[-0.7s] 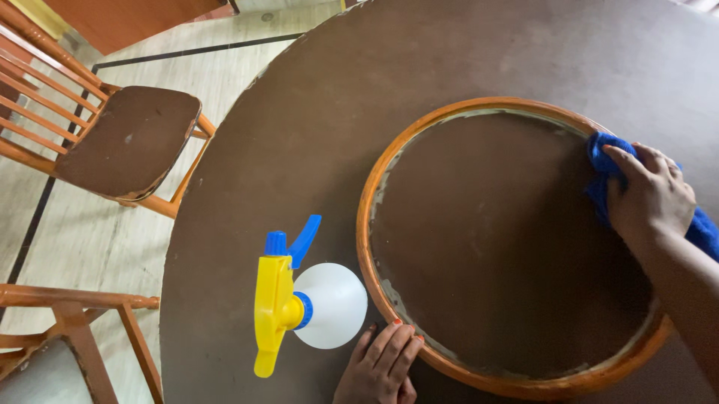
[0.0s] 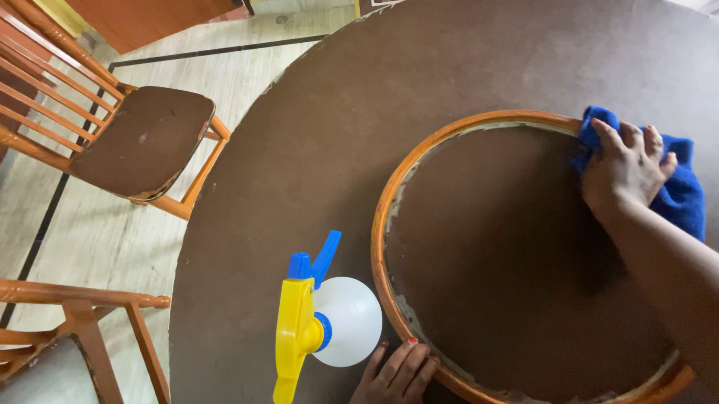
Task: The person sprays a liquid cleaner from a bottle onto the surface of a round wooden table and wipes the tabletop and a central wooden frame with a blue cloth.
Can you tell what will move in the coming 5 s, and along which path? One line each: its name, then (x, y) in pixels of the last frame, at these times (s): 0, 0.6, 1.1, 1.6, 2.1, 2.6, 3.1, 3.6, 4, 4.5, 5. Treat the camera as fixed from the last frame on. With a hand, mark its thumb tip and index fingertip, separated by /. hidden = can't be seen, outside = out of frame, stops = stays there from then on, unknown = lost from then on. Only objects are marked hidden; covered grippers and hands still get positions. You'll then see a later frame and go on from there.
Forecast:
blue cloth: (643, 174) (538, 145) (461, 183) (443, 233) (442, 272) (454, 298) (461, 311) (489, 336) (543, 364) (542, 348) (524, 273)
left hand: (425, 376)/(431, 357) (427, 376)/(430, 358) (428, 383)/(432, 359) (425, 388)/(433, 360) (422, 396)/(431, 354) (421, 398)/(427, 357) outside/(430, 361) (420, 394)/(420, 356) (417, 393)/(424, 343) (419, 392)/(423, 345) (424, 388)/(422, 346)
right hand: (599, 155)/(597, 125) (487, 141)/(480, 110) (420, 194)/(397, 171) (399, 244)/(376, 224) (386, 292)/(373, 265) (407, 319)/(384, 297) (422, 332)/(391, 311) (451, 356)/(417, 330) (498, 383)/(467, 353) (478, 357)/(462, 312) (461, 282)/(453, 243)

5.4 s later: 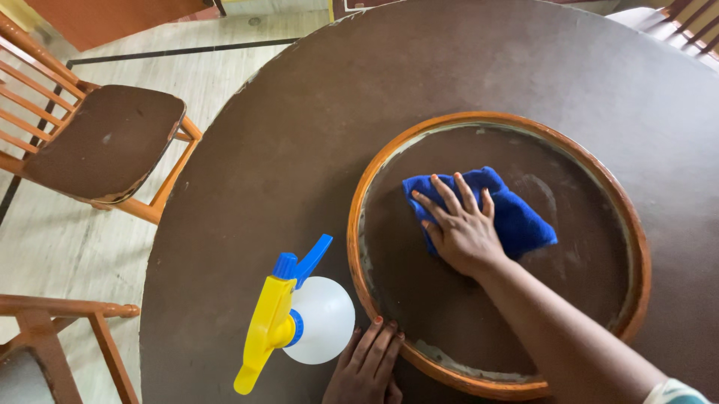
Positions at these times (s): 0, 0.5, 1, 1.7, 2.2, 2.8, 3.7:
blue cloth: (480, 213) (547, 189) (583, 247) (568, 314) (536, 341) (503, 339) outside
left hand: (388, 376)/(396, 334) (388, 376)/(394, 333) (388, 376)/(394, 329) (388, 375)/(392, 329) (390, 377)/(395, 331) (393, 373)/(397, 328) (394, 365)/(401, 311)
right hand: (424, 224)/(416, 192) (492, 185)/(493, 154) (522, 236)/(531, 201) (504, 295)/(520, 261) (467, 332)/(477, 293) (455, 331)/(447, 300) outside/(646, 358)

